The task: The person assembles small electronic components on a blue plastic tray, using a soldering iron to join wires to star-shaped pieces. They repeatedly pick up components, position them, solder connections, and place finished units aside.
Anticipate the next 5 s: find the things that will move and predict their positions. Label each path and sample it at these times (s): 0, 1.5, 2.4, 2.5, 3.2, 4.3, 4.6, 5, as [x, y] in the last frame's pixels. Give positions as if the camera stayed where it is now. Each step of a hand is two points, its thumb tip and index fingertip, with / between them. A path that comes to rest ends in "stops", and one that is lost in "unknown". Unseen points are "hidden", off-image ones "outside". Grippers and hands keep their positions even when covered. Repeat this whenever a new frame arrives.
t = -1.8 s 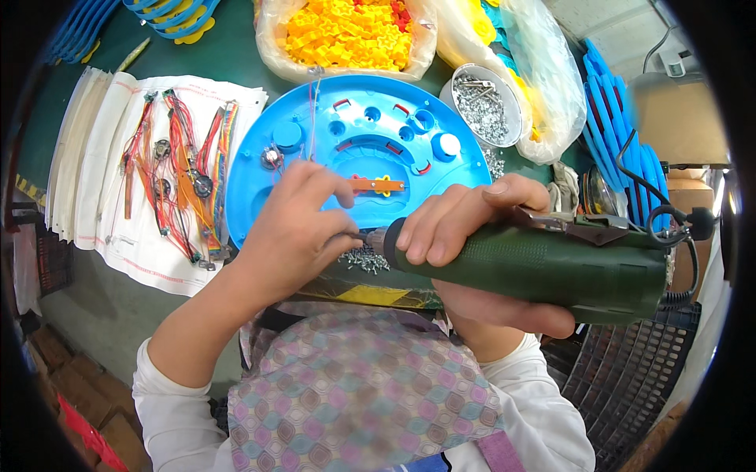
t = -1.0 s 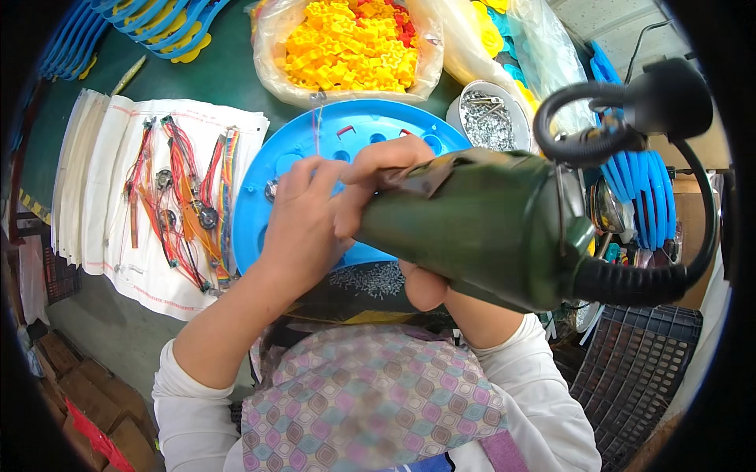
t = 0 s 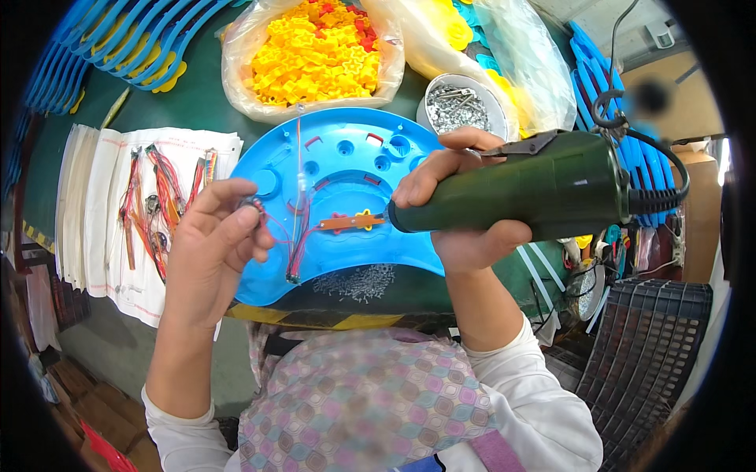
green electric screwdriver: [520, 192] [582, 216] [585, 252] [585, 253] [565, 247] [483, 272] [375, 262] [347, 262]
wire harness with circuit strip and round speaker: [310, 224] [353, 211] [327, 210] stops
left hand: [256, 214]/[251, 185] [375, 159]/[388, 142] [432, 245]/[436, 235] [432, 246]/[435, 236] [407, 253]/[411, 246] [319, 262]/[323, 233] [288, 278]/[253, 234] [293, 281]/[254, 227]
right hand: [530, 238]/[432, 123] [592, 234]/[556, 169] [608, 306]/[581, 195] [605, 310]/[579, 196] [574, 291]/[517, 196] [536, 369]/[417, 168] [439, 363]/[309, 174] [367, 351]/[282, 190]

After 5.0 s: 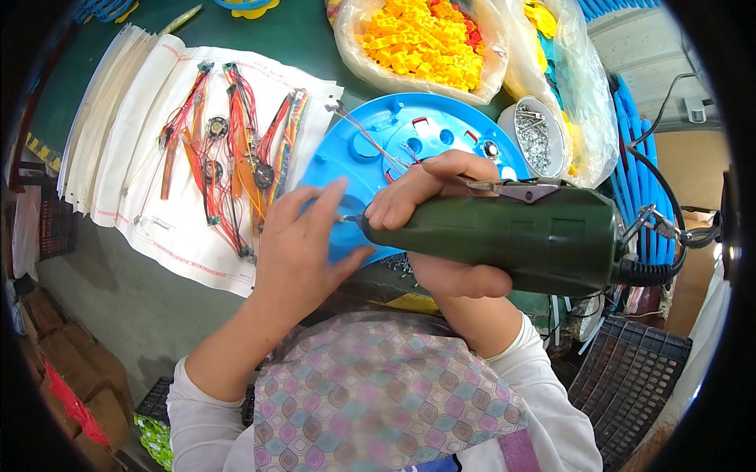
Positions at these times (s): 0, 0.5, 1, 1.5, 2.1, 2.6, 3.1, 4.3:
green electric screwdriver: [502, 232] [471, 204] [649, 235] [622, 171] [649, 192] [654, 202] [657, 209] [632, 152]
left hand: [356, 249]/[344, 182] [357, 248]/[337, 176] [396, 207]/[413, 171] [501, 137]/[504, 140] [517, 161]/[524, 154] [519, 170]/[530, 162] [504, 158]/[509, 152] [472, 162]/[475, 153]
right hand: [510, 314]/[423, 151] [447, 266]/[368, 156] [656, 260]/[634, 178] [614, 170]/[593, 139] [645, 223]/[623, 159] [647, 239]/[629, 166] [649, 255]/[632, 180] [618, 173]/[566, 116]

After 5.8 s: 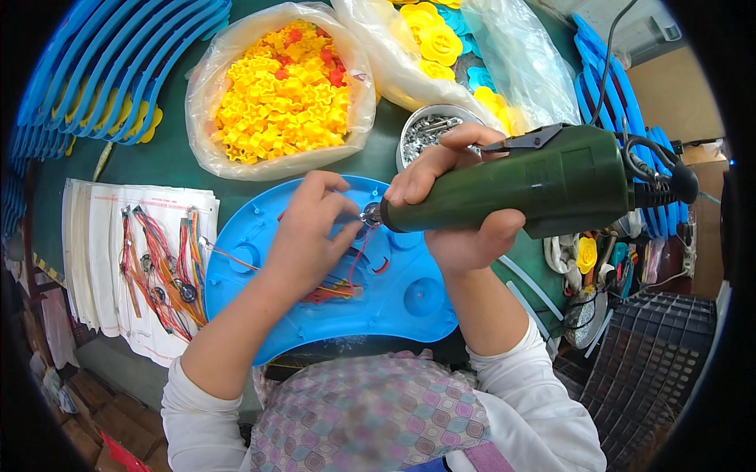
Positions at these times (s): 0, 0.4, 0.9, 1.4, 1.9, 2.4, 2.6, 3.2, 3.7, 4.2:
green electric screwdriver: [514, 186] [507, 195] [596, 227] [598, 197] [579, 162] stops
left hand: [353, 229]/[350, 214] [357, 230]/[356, 215] [356, 227]/[353, 214] [292, 251]/[295, 232] [288, 294]/[284, 287] [313, 265]/[314, 299] [312, 263]/[317, 293] [314, 273]/[315, 293] [309, 263]/[321, 278] [294, 262]/[288, 243]
right hand: [522, 227]/[433, 119] [509, 242]/[427, 140] [631, 258]/[580, 145] [603, 183]/[601, 176] [331, 293]/[315, 264] [333, 296]/[326, 267] [335, 302]/[327, 272] [327, 288]/[307, 257] [344, 283]/[308, 268] [315, 261]/[301, 251]

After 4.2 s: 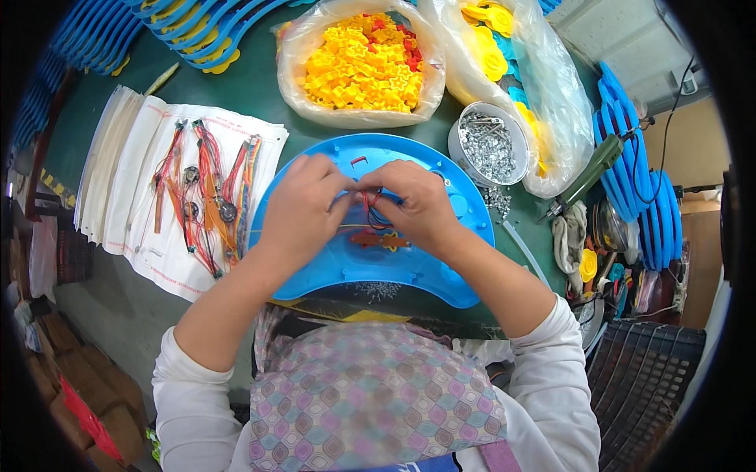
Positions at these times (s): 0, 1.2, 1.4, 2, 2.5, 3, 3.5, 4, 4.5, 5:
blue plastic tray: [373, 215] [373, 215] [373, 215] [381, 216] [303, 16] outside stops
wire harness with circuit strip and round speaker: [376, 229] [379, 230] [382, 230] [371, 230] [302, 32] outside hidden hidden hidden hidden
yellow plastic flower: hidden hidden hidden hidden hidden hidden [487, 28] [474, 49] [468, 38] [447, 42]
large clear bag of plastic flowers: [510, 80] [510, 80] [510, 80] [510, 80] [510, 80] [510, 80] [510, 80] [510, 80] [510, 80] [543, 61]
left hand: [345, 204]/[347, 184] [369, 201]/[377, 173] [370, 199]/[381, 178] [279, 212]/[279, 172] [134, 120]/[128, 96] unknown
right hand: [368, 205]/[360, 191] [400, 180]/[393, 172] [412, 192]/[405, 181] [414, 200]/[417, 199] [462, 177]/[481, 130] [438, 156]/[440, 130] [465, 47]/[467, 40] [473, 66]/[491, 49] [500, 57]/[499, 56] [586, 70]/[612, 61]

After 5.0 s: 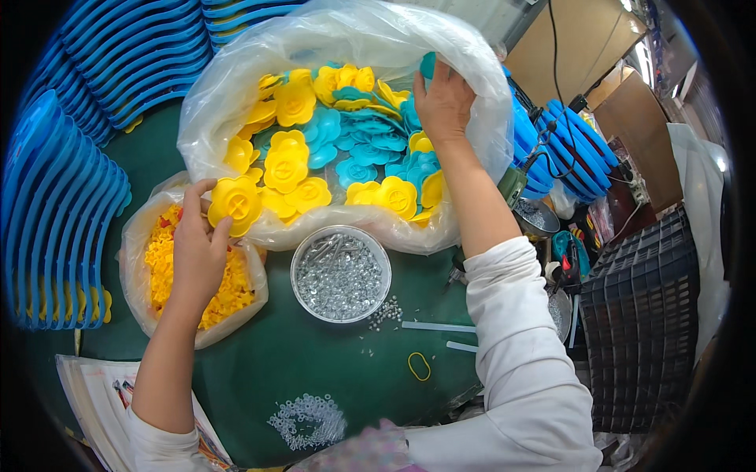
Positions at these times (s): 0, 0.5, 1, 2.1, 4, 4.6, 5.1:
yellow plastic flower: [235, 204] [231, 209] [233, 418] outside hidden hidden hidden
teal plastic flower: hidden [387, 117] [356, 302] [379, 396] hidden hidden hidden
blue plastic tray: [532, 142] [532, 142] [532, 142] [609, 145] [285, 387] [281, 389] [291, 398]
large clear bag of plastic flowers: [346, 132] [334, 151] stops
left hand: [225, 221]/[215, 185] [223, 229]/[207, 190] [208, 409]/[214, 396] [315, 436]/[313, 419] [241, 437]/[210, 424] [266, 446]/[265, 432] [179, 255]/[180, 244]
right hand: [413, 79]/[436, 47] [383, 129]/[388, 107] [369, 293]/[345, 261] [589, 175]/[592, 172] [380, 359]/[375, 329] [371, 358]/[370, 318] [231, 252]/[230, 240]

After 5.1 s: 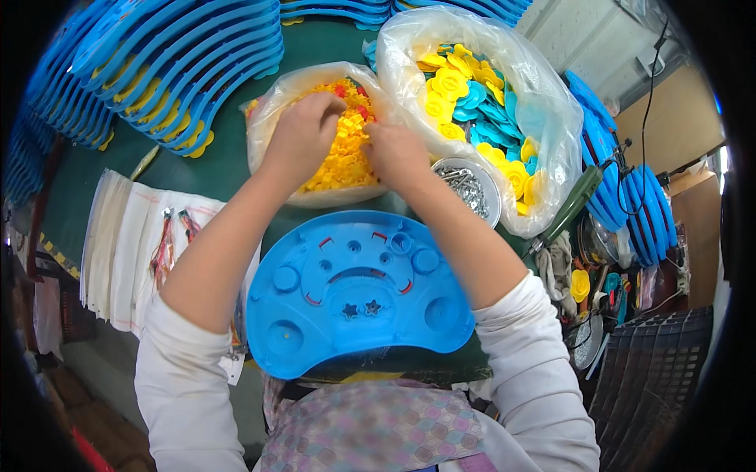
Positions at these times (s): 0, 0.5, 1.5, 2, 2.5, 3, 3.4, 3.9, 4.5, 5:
blue plastic tray: [360, 289] [360, 289] [364, 288] [357, 273] [352, 269] [352, 274] stops
yellow star piece: hidden [395, 232] [372, 305] [372, 305] [365, 282] [365, 287] [366, 287] [367, 293] stops
red star piece: hidden hidden [353, 309] [346, 292] [341, 287] [342, 283] [343, 287] [347, 292] stops
left hand: [335, 117]/[337, 111] [369, 134]/[368, 121] [352, 319]/[345, 314] [337, 315]/[342, 301] [325, 334]/[322, 327] [352, 335]/[348, 327] [357, 346]/[361, 337] [348, 312]/[352, 302] [342, 299]/[344, 291] [334, 295]/[337, 289]
right hand: [365, 147]/[367, 138] [401, 247]/[399, 228] [382, 348]/[373, 326] [377, 331]/[371, 315] [352, 335]/[354, 328] [398, 325]/[403, 323] [377, 290]/[376, 284] [375, 293]/[373, 289] [373, 290]/[373, 283] [385, 319]/[383, 308]

